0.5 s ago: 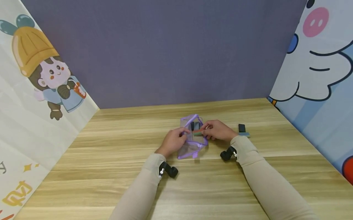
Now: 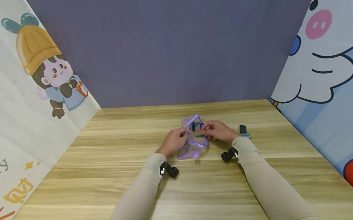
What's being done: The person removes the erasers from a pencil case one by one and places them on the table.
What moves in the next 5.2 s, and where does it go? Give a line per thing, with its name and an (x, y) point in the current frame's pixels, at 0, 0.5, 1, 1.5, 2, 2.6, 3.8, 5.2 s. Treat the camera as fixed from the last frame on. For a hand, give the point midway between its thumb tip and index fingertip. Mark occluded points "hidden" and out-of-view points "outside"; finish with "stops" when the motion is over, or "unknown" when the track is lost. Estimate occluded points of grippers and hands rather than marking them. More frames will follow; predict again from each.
orange and green eraser: (199, 133) (200, 133) (200, 133) (200, 133) (200, 133) (201, 133) (204, 131) (209, 128)
right hand: (205, 132) (205, 131) (205, 131) (204, 131) (204, 131) (204, 130) (208, 129) (214, 128)

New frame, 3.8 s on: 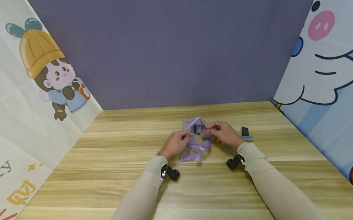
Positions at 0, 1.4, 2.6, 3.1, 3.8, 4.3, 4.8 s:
orange and green eraser: (205, 133) (210, 130) (218, 130) (222, 131) (224, 131) (226, 130) (228, 130)
right hand: (209, 131) (216, 130) (223, 127) (227, 126) (229, 124) (232, 124) (235, 125)

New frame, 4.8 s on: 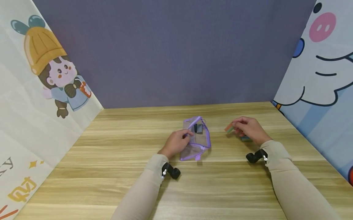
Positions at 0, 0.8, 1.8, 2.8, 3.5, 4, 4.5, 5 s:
right hand: (235, 123) (237, 123) (238, 124) (228, 125) (213, 127) (208, 127) (206, 130) (206, 132)

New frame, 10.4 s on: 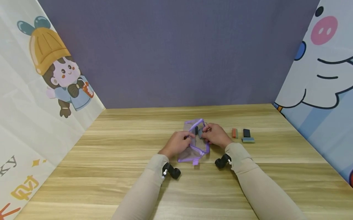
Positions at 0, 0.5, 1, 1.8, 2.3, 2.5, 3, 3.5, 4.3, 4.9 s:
right hand: (204, 134) (206, 132) (206, 133) (205, 132) (207, 130) (207, 130) (208, 130) (207, 130) (208, 129) (212, 131)

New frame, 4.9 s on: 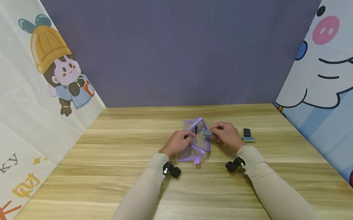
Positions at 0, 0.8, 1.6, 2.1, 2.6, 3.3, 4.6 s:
gray-blue eraser: (207, 133) (214, 134) (217, 135) (218, 134) (222, 134) (230, 134) (238, 136)
right hand: (213, 130) (219, 131) (222, 132) (224, 131) (228, 131) (236, 130) (245, 132)

